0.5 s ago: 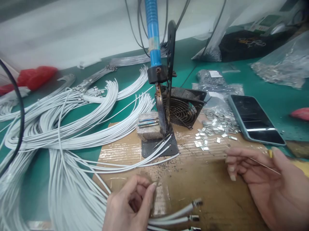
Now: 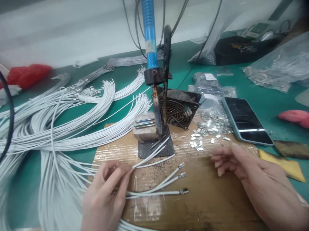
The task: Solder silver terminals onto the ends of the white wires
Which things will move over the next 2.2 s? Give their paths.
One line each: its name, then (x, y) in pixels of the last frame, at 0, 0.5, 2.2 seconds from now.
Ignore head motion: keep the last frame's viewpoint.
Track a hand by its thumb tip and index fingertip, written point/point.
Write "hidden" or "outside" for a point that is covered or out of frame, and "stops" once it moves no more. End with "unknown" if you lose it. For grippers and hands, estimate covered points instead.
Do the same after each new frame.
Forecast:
white wire with stripped end: (152, 155) (176, 198) (158, 191)
thin solder wire: (254, 173) (252, 181) hidden
left hand: (126, 171)/(130, 169) (172, 196)/(173, 203) (182, 181)/(167, 198)
right hand: (227, 144)/(213, 153) (200, 152)/(200, 153) unknown

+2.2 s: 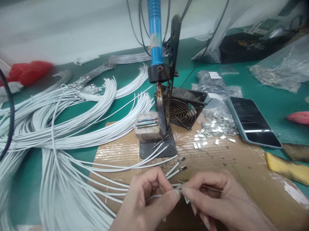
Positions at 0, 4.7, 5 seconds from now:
white wire with stripped end: (162, 194) (146, 154) (147, 152)
left hand: (186, 185)/(170, 202) (160, 145)/(160, 149) (162, 143)/(160, 148)

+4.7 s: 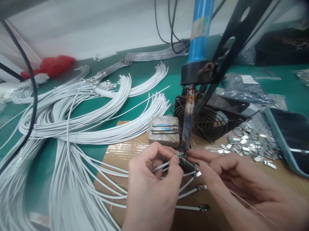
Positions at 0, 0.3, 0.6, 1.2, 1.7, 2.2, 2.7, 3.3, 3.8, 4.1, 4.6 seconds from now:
small silver terminal: (184, 156) (185, 155) (186, 154) (186, 153) (187, 154) (188, 154) (188, 155) (189, 155) (189, 156) stops
left hand: (180, 159)/(179, 164) (183, 157)/(181, 163) (182, 152)/(181, 160) (184, 153)/(182, 160) (185, 155)/(180, 162) (182, 155)/(179, 162) (184, 156)/(182, 163) (184, 156)/(182, 163) (184, 159)/(181, 164) (183, 157)/(182, 165) (185, 159)/(182, 166)

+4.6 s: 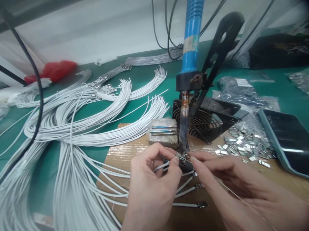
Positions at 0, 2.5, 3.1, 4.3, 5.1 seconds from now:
white wire with stripped end: (162, 166) outside (180, 220) stops
small silver terminal: (185, 157) outside (202, 226) stops
thin solder wire: (234, 194) hidden (257, 199) (255, 197) (263, 208)
yellow sponge: hidden (242, 176) (181, 166) (186, 167) (190, 167)
left hand: (182, 158)/(179, 165) outside (174, 167)/(174, 156) (169, 165)/(171, 160) (166, 166)/(168, 159)
right hand: (194, 161)/(196, 168) (258, 183)/(275, 177) (191, 162)/(205, 165) (199, 168)/(209, 170) (202, 167)/(212, 171)

